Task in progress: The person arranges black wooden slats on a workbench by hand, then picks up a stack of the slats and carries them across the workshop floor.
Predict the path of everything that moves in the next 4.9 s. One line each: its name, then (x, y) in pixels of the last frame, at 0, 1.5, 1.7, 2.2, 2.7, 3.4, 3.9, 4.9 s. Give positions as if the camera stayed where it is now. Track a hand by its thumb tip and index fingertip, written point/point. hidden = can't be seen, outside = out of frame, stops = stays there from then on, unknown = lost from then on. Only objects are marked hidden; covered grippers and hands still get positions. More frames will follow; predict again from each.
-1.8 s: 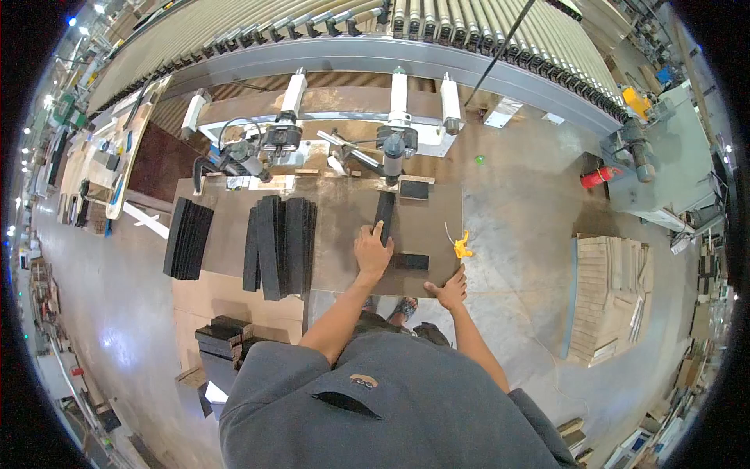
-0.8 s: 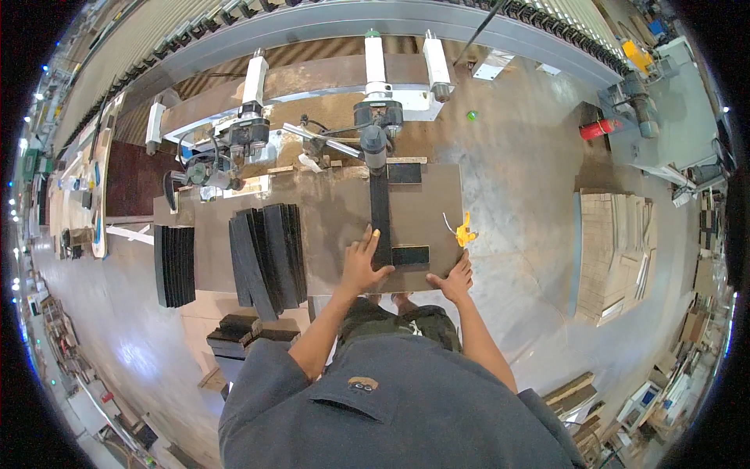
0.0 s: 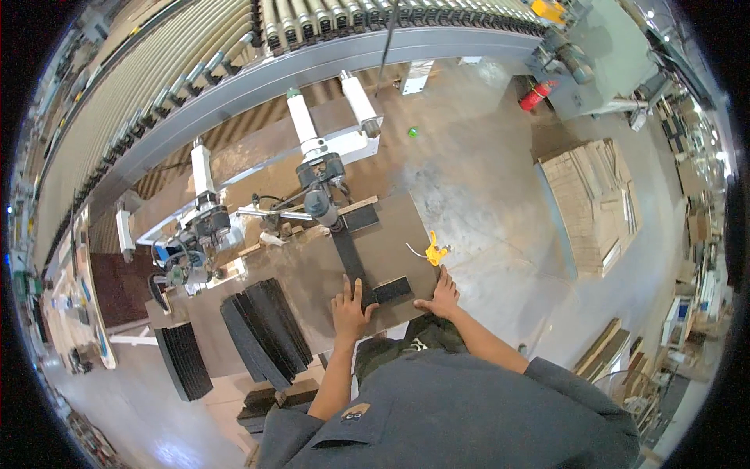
left hand: (377, 304)/(359, 280) (362, 298)/(355, 276) (340, 285)/(354, 268) (348, 272)/(353, 267) (355, 285)/(335, 278) (353, 251)/(332, 251) (371, 307)/(347, 285) (375, 305)/(355, 286)

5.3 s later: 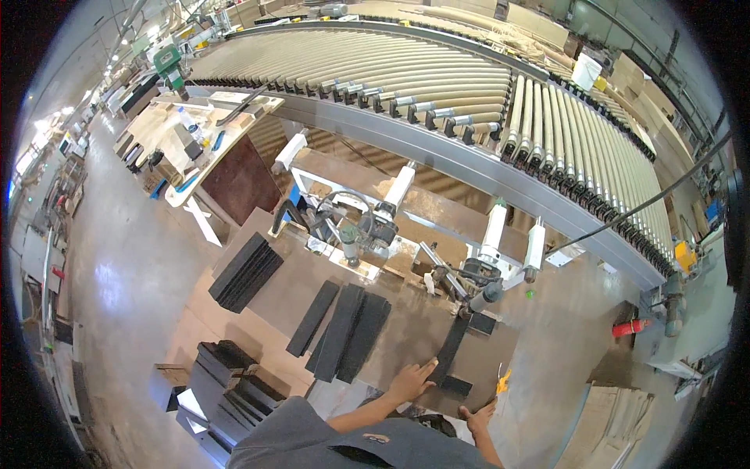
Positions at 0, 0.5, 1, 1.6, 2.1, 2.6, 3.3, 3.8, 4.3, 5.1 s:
black wooden slat: (451, 347) (450, 344) (446, 350) (447, 349) (388, 339) (360, 331) stops
black wooden slat: (313, 318) (313, 318) (313, 318) (313, 318) (313, 318) (313, 318) (304, 303) (433, 343) (441, 346) (441, 347)
left hand: (434, 383)/(437, 361) (433, 377)/(437, 355) (431, 377)/(429, 356) (451, 360)/(450, 342) (385, 360)/(384, 340) (346, 335)/(339, 330) (298, 331)/(286, 312) (429, 370)/(420, 350) (431, 380)/(430, 355) (422, 382)/(428, 362)

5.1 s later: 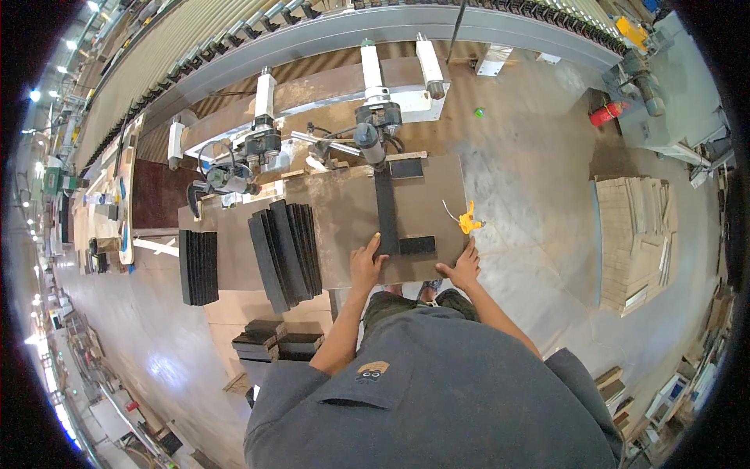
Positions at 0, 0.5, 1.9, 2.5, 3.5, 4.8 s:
left hand: (388, 256)/(378, 233) (388, 257)/(379, 235) (384, 249)/(377, 228) (370, 237)/(376, 218) (383, 234)/(379, 213) (396, 255)/(379, 229)

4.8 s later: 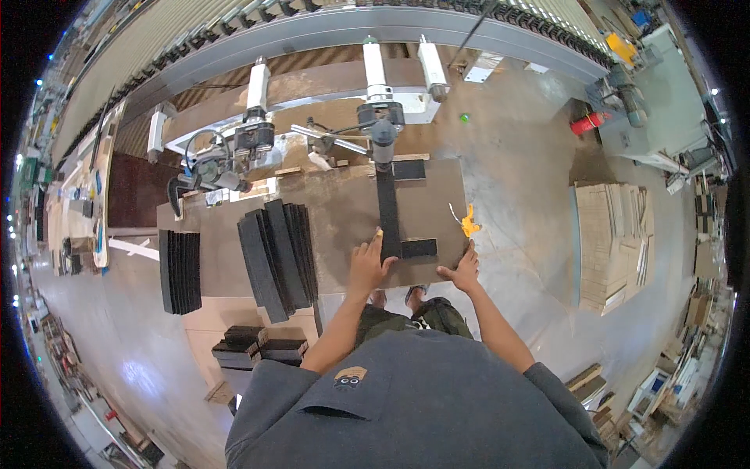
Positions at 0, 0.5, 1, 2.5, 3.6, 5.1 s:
black wooden slat: (388, 215) (389, 215) (391, 213) (385, 217) (372, 226) (291, 251)
left hand: (395, 258)/(378, 232) (395, 257)/(378, 231) (398, 256)/(381, 231) (394, 258)/(379, 233) (374, 237)/(359, 219) (254, 281)/(238, 277)
right hand: (436, 270)/(474, 240) (439, 269)/(475, 239) (448, 270)/(476, 244) outside outside/(526, 462) (437, 262)/(474, 237)

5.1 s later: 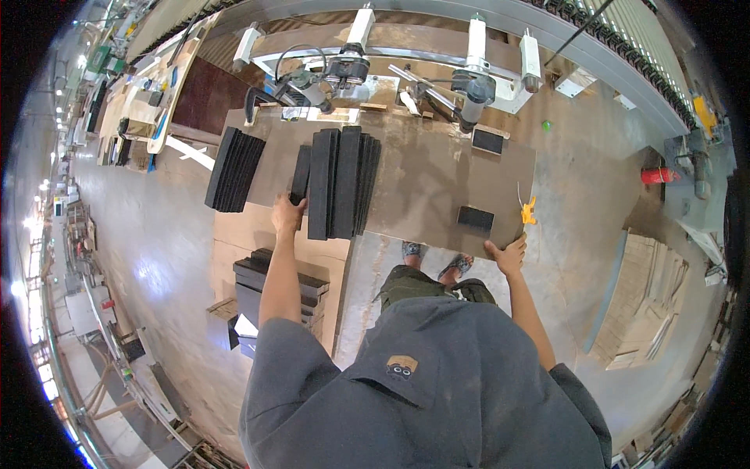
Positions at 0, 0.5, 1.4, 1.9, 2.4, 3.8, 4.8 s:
black wooden slat: (300, 178) (347, 185) (454, 173) (457, 176) (455, 177) (451, 173) (439, 170)
left hand: (305, 201)/(290, 193) (344, 198)/(354, 196) (448, 206)/(436, 181) (443, 219)/(443, 195) (443, 218)/(440, 193) (438, 212)/(436, 189) (427, 178)/(444, 174)

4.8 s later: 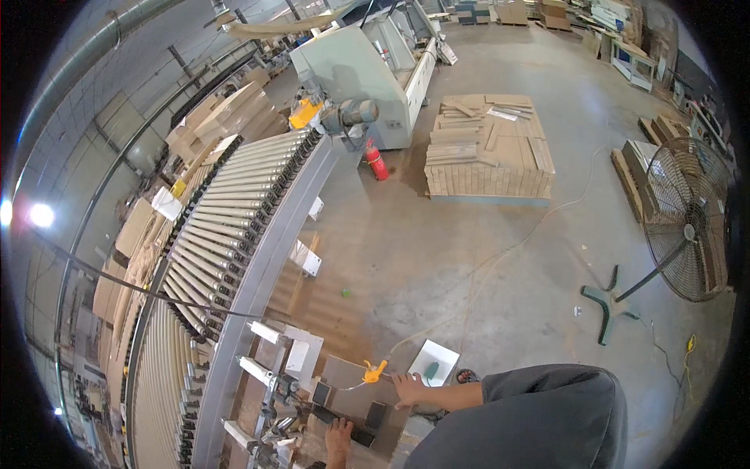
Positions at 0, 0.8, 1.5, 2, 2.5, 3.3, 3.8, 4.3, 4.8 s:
black wooden slat: (343, 427) (331, 421) (345, 425) (340, 424) (340, 424) (334, 420) (340, 416) (342, 419) (340, 443)
left hand: (348, 436)/(348, 422) (344, 420)/(336, 430) (375, 434)/(353, 433) (368, 435)/(353, 433) (369, 434)/(353, 432) (363, 430)/(346, 428) (371, 428)/(351, 425) (350, 415)/(332, 418) (356, 444)/(339, 443)

